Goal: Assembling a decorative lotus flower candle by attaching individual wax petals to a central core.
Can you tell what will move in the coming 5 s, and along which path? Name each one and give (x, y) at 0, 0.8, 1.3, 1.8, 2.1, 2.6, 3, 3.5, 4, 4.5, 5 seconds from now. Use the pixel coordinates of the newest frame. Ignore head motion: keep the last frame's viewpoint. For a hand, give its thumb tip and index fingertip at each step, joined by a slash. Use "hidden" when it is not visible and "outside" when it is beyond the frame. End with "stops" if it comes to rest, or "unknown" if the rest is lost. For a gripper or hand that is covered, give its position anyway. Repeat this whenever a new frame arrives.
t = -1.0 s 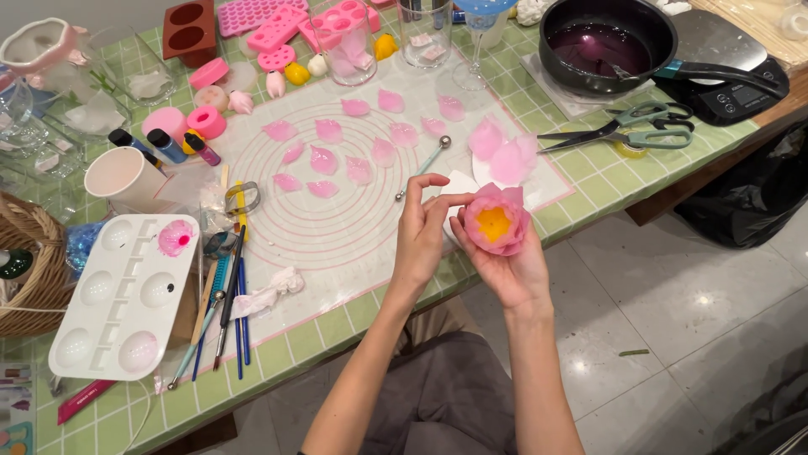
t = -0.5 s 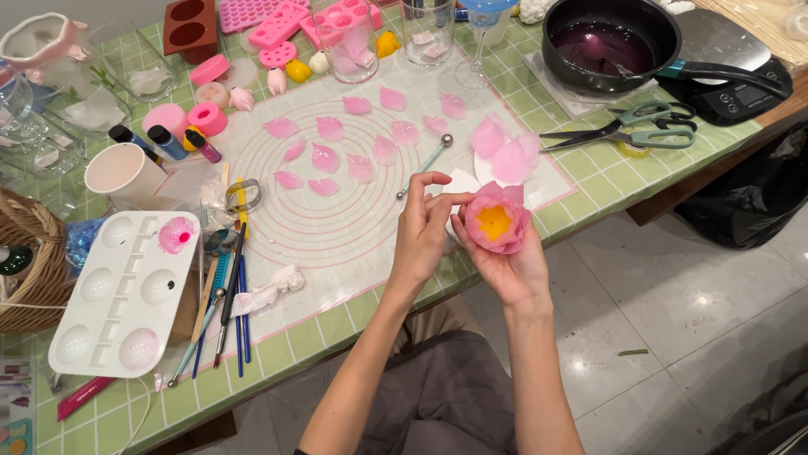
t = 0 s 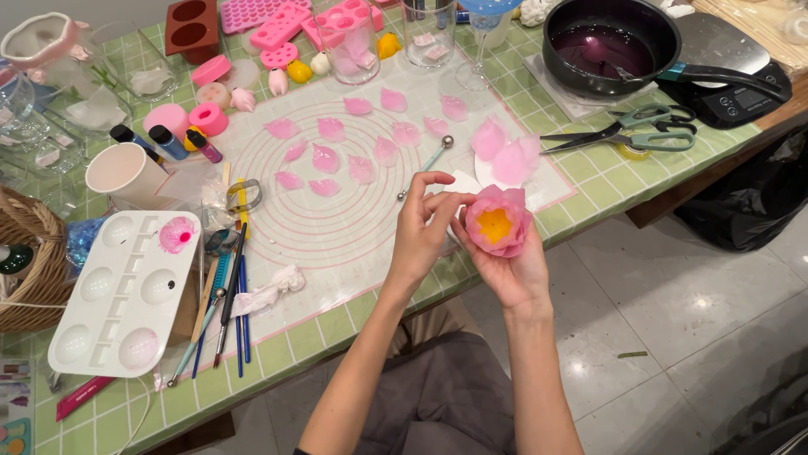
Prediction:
pink wax lotus flower with yellow center: (496, 222) (500, 225) (504, 233) (505, 241) (503, 242) (502, 233) (520, 204) (516, 209) (532, 221) stops
left hand: (454, 196)/(450, 183) (494, 190)/(487, 190) (489, 201)/(485, 198) (508, 209)/(509, 188) (507, 199)/(507, 176) (497, 174)/(506, 166) (510, 240)/(498, 157) (500, 254)/(494, 136) (510, 268)/(531, 247) (498, 259)/(519, 249) (499, 263)/(496, 268)
right hand: (519, 202)/(485, 193) (525, 206)/(494, 191) (540, 206)/(501, 191) (538, 211)/(496, 198) (533, 212)/(499, 202) (531, 209)/(497, 189) (536, 203)/(503, 178) (541, 205)/(494, 177) (549, 209)/(527, 186) (542, 215)/(514, 195) (539, 215)/(509, 196)

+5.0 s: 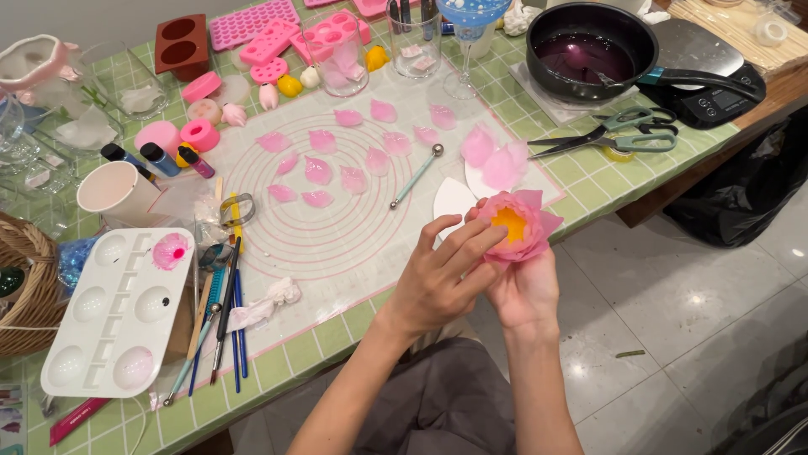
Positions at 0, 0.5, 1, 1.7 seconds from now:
left hand: (486, 267)/(483, 272) (513, 273)/(510, 238) (518, 274)/(519, 249) (486, 252)/(506, 223)
right hand: (524, 218)/(494, 201) (562, 217)/(512, 194) (567, 221)/(520, 190) (537, 213)/(508, 185)

